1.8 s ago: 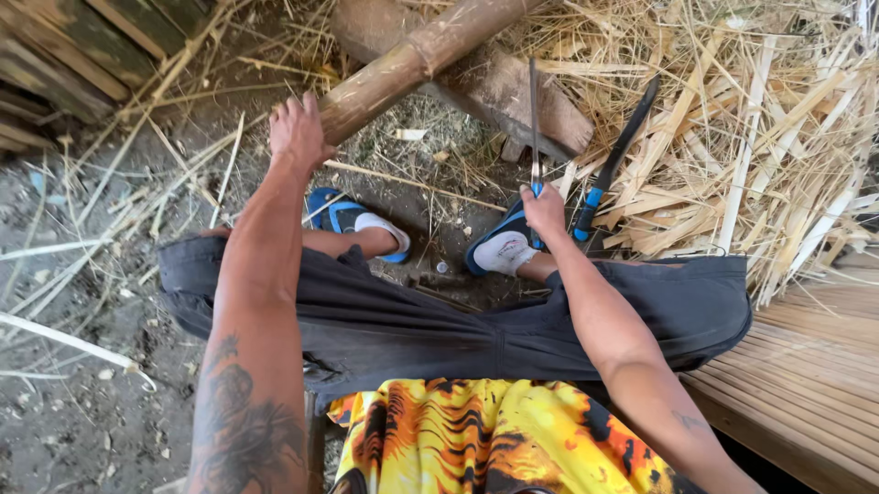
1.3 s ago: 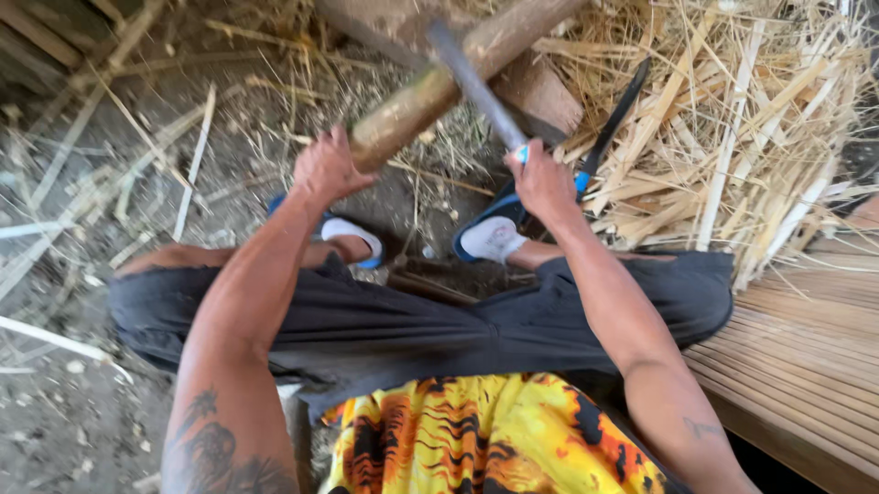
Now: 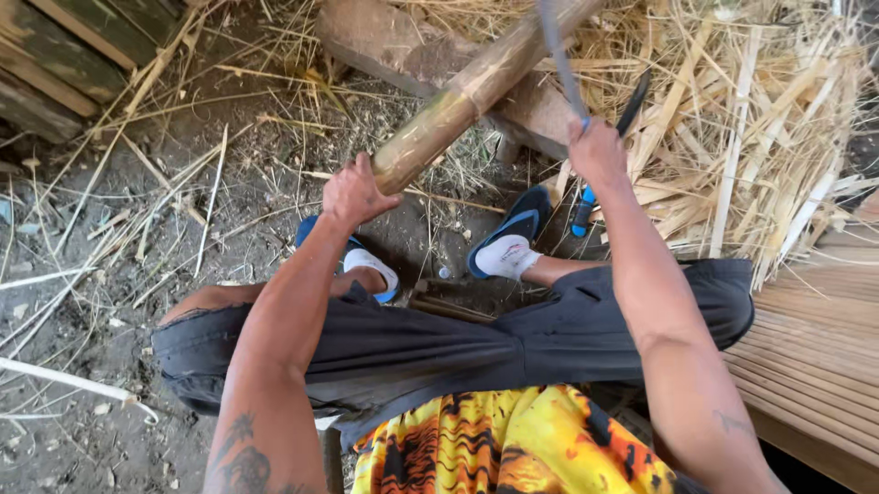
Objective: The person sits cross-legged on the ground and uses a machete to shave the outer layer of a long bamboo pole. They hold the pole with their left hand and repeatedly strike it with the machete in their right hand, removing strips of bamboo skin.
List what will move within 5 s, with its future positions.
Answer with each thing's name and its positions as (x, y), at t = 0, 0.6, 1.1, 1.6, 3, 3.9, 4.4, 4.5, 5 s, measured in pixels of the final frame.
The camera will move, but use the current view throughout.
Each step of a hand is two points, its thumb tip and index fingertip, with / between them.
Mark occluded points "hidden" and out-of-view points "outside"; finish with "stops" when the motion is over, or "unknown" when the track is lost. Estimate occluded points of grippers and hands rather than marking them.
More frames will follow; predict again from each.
steel machete with blue handle: (566, 74) (453, 151) (505, 84) (475, 125) (468, 108) (451, 136) (554, 71) (539, 78) (464, 128)
left hand: (401, 201)/(361, 162) (410, 201)/(368, 169) (414, 202)/(373, 164) (413, 201)/(370, 163) (403, 192)/(371, 170) (409, 197)/(376, 162) (415, 198)/(379, 170) (406, 203)/(365, 154) (404, 206)/(366, 172)
right hand: (573, 116)/(588, 132) (498, 181)/(525, 168) (523, 127)/(545, 140) (511, 161)/(538, 152) (498, 159)/(521, 158) (501, 164)/(527, 156) (557, 121)/(577, 122) (557, 136)/(580, 127) (486, 185)/(514, 178)

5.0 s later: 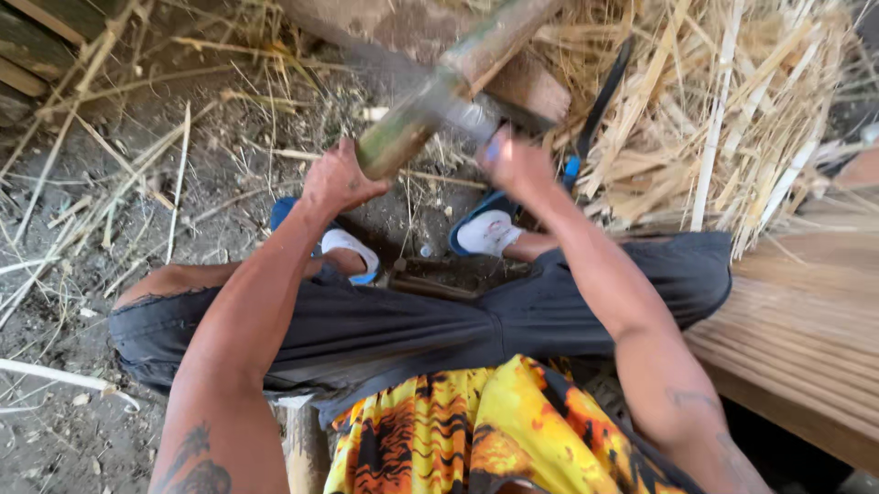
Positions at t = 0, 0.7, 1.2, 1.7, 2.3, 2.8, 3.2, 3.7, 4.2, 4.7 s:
long bamboo pole: (456, 75) (460, 74) (448, 81) (444, 79) (452, 69) (472, 76) (469, 81) (483, 73) (482, 72) (464, 79)
steel machete with blue handle: (446, 104) (432, 114) (524, 67) (471, 72) (428, 108) (544, 68) (487, 76) (500, 63) (449, 139) (596, 63)
left hand: (386, 186)/(345, 150) (393, 184)/(355, 150) (393, 179)/(354, 151) (389, 173)/(357, 149) (391, 170)/(361, 138) (411, 188)/(373, 144) (408, 184)/(374, 147) (417, 186)/(376, 146) (417, 186)/(378, 144) (390, 194)/(353, 150)
right hand: (469, 164)/(498, 156) (470, 166)/(494, 163) (535, 108)/(549, 120) (493, 120)/(518, 117) (480, 146)/(503, 140) (541, 119)/(563, 120) (513, 122)/(533, 132) (528, 117)/(538, 120) (508, 165)/(524, 151) (584, 106)/(598, 121)

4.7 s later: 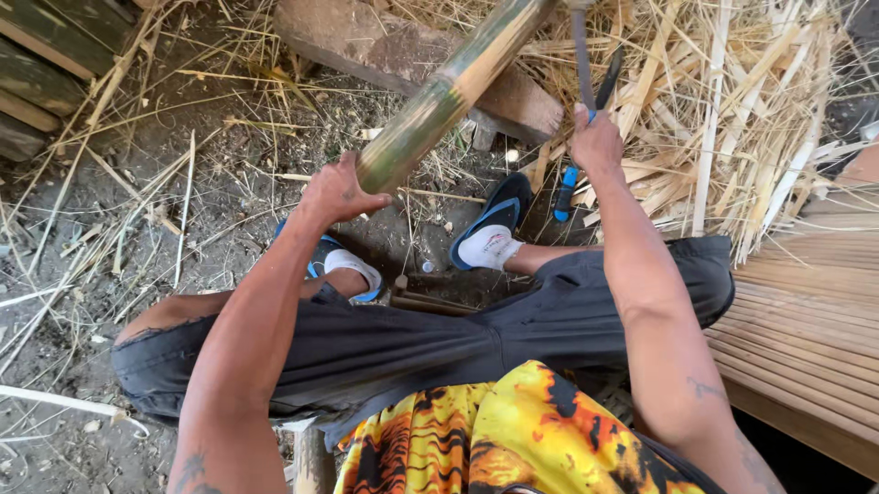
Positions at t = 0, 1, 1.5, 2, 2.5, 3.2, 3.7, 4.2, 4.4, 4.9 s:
steel machete with blue handle: (584, 66) (469, 85) (534, 65) (468, 83) (463, 103) (477, 77) (515, 76) (429, 126) (523, 62) (491, 74)
left hand: (387, 203)/(350, 162) (395, 193)/(359, 163) (396, 196)/(362, 168) (393, 196)/(365, 164) (394, 187)/(370, 161) (393, 185)/(374, 159) (400, 203)/(357, 155) (395, 201)/(356, 165) (398, 197)/(359, 159) (398, 196)/(361, 154)
right hand: (575, 108)/(589, 122) (487, 152)/(508, 149) (541, 103)/(556, 107) (500, 128)/(522, 135) (503, 150)/(526, 144) (511, 129)/(531, 133) (520, 129)/(540, 131) (473, 164)/(496, 163) (534, 106)/(545, 118) (500, 117)/(521, 122)

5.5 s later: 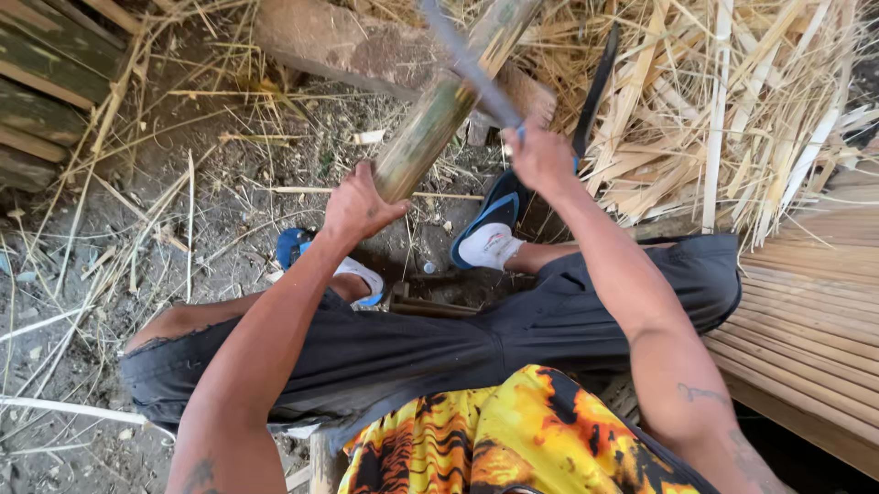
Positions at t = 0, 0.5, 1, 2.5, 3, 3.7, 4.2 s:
steel machete with blue handle: (478, 78) (436, 130) (591, 55) (462, 84) (444, 107) (433, 129) (496, 54)
left hand: (407, 207)/(362, 166) (410, 207)/(366, 166) (398, 206)/(352, 157) (408, 203)/(382, 173) (400, 205)/(384, 175) (408, 205)/(366, 164) (403, 202)/(360, 164)
right hand: (508, 131)/(526, 137) (495, 156)/(517, 145) (580, 107)/(587, 123) (487, 124)/(509, 125) (495, 145)/(520, 139) (474, 161)/(496, 153) (512, 96)/(528, 87)

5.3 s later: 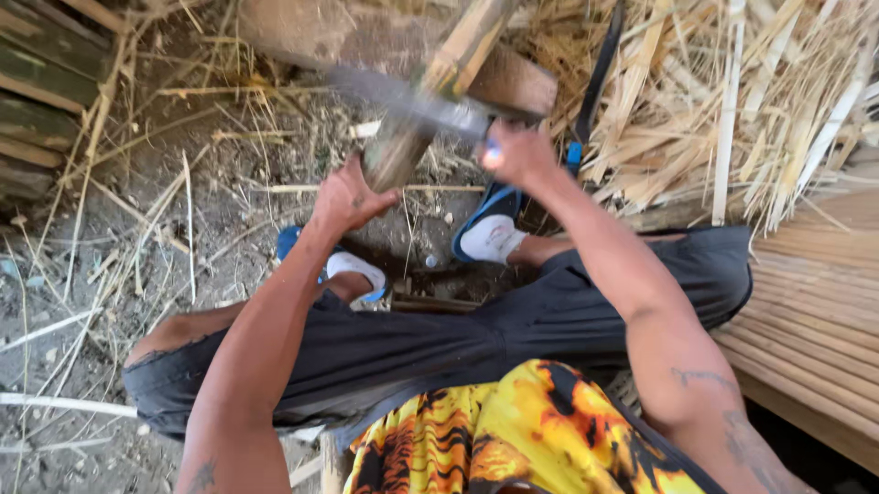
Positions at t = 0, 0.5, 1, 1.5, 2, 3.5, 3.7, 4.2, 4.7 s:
long bamboo pole: (437, 91) (434, 95) (435, 88) (433, 91) (460, 99) (463, 97) (456, 96) stops
steel machete with blue handle: (429, 107) (428, 107) (462, 63) (544, 57) (463, 87) (529, 47) (418, 146) (487, 70) (524, 66)
left hand: (396, 197)/(353, 156) (394, 193)/(358, 152) (398, 191)/(357, 145) (395, 194)/(355, 149) (419, 216)/(380, 174) (418, 211)/(386, 174) (418, 206)/(395, 169) (420, 206)/(390, 169) (413, 206)/(384, 176)
right hand: (478, 143)/(500, 137) (479, 130)/(501, 134) (485, 118)/(507, 120) (537, 106)/(550, 115) (496, 143)/(519, 135) (549, 100)/(564, 92) (485, 173)/(492, 158) (516, 122)/(532, 115) (547, 125)/(562, 113)

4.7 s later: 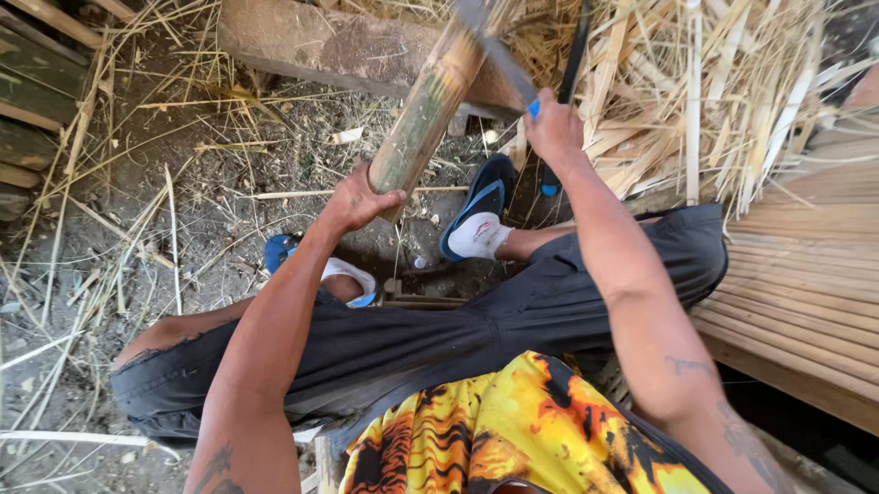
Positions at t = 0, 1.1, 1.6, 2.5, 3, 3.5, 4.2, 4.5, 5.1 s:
long bamboo pole: (437, 93) (459, 99) (461, 90) (458, 100) (468, 85) (442, 52) (401, 52) (392, 17) (274, 141)
steel machete with blue handle: (503, 60) (491, 65) (465, 96) (509, 63) (592, 53) (525, 85) (536, 82) (531, 81) (459, 57)
left hand: (403, 198)/(373, 172) (428, 212)/(384, 163) (428, 214)/(383, 164) (431, 209)/(386, 157) (428, 211)/(382, 162) (453, 118)/(409, 44) (457, 49)/outside (390, 72)/outside (282, 218)/(224, 163)
right hand: (528, 116)/(542, 104) (540, 129)/(545, 114) (530, 149)/(532, 135) (552, 125)/(554, 115) (573, 114)/(592, 113) (511, 142)/(520, 151) (514, 144)/(524, 152) (512, 147)/(522, 152) (492, 126)/(509, 112)

